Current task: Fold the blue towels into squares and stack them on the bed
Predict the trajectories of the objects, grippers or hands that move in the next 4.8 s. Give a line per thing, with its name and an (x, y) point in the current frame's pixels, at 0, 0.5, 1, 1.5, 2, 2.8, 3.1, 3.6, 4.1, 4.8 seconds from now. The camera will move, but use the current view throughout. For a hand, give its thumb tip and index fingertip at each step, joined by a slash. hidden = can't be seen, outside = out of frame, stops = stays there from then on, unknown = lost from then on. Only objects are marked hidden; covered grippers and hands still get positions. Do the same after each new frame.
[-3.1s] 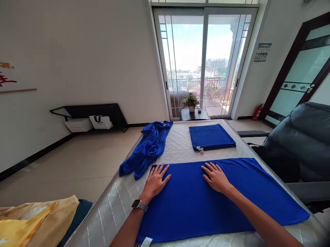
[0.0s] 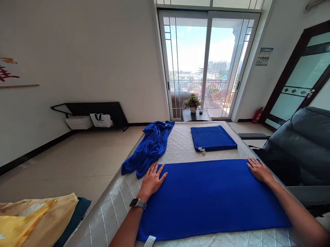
left hand: (167, 173)/(164, 164) (167, 173)/(164, 164) (167, 173)/(164, 164) (164, 182)/(164, 170) (168, 221)/(165, 201) (160, 224)/(158, 204) (157, 207)/(156, 191) (169, 172)/(168, 164) (167, 171)/(164, 163) (166, 171)/(164, 162)
right hand: (248, 165)/(247, 159) (196, 184)/(195, 170) (240, 173)/(243, 164) (245, 185)/(244, 174) (195, 218)/(194, 196) (284, 225)/(279, 210) (254, 198)/(250, 186) (223, 176)/(221, 166) (248, 165)/(249, 159) (208, 176)/(206, 165)

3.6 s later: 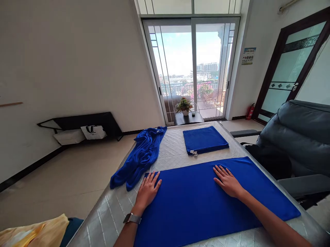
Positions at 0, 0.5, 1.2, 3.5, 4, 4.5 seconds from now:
blue towel: (205, 199) (207, 198) (206, 198) (197, 181) (200, 183) (201, 193)
right hand: (215, 178)/(214, 167) (240, 164)/(241, 157) (200, 180)/(198, 169) (246, 155)/(246, 155) (249, 153)/(248, 153) (242, 147)/(239, 147)

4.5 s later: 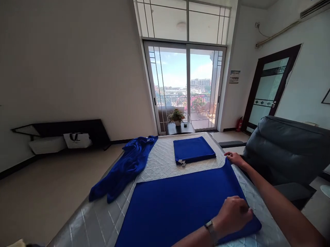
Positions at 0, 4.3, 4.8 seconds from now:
blue towel: (186, 204) (182, 211) (179, 207)
right hand: (226, 156)/(224, 156) (225, 245)/(222, 240) (224, 222)/(223, 223)

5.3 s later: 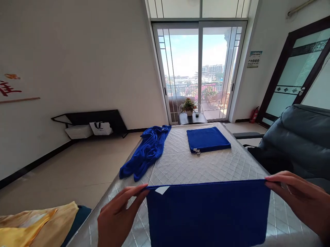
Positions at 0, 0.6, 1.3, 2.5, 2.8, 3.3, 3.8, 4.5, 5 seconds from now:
blue towel: (208, 214) (196, 156) (197, 188) (194, 192) stops
left hand: (149, 192)/(145, 185) (154, 168)/(150, 164) (166, 213)/(165, 212) unknown
right hand: (268, 190)/(265, 180) (247, 166)/(241, 160) (236, 213)/(232, 213) (214, 193)/(217, 180) (213, 195)/(217, 180) (213, 194)/(217, 180) (209, 174)/(212, 165) (210, 174)/(213, 165) (208, 167)/(209, 159)

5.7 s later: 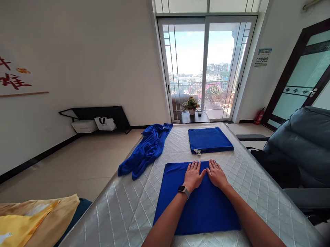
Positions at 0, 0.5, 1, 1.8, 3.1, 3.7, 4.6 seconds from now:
left hand: (204, 170)/(200, 163) (176, 171)/(169, 164) (176, 171)/(169, 163) (175, 172)/(169, 164) (169, 170)/(168, 164) (170, 169)/(169, 163) (184, 170)/(182, 163)
right hand: (208, 169)/(209, 161) (209, 169)/(211, 161) (209, 169)/(211, 161) (212, 164)/(212, 159) (213, 165)/(212, 158) (208, 168)/(211, 161) (208, 168)/(211, 160)

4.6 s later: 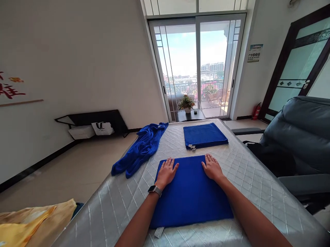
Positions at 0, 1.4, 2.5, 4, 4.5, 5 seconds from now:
left hand: (179, 165)/(176, 159) (178, 165)/(176, 160) (169, 170)/(162, 163) (184, 196)/(179, 180) (170, 203)/(163, 186) (186, 203)/(179, 185)
right hand: (202, 162)/(206, 155) (203, 166)/(206, 158) (203, 166)/(207, 158) (206, 176)/(209, 166) (208, 187)/(211, 174) (209, 197)/(213, 182)

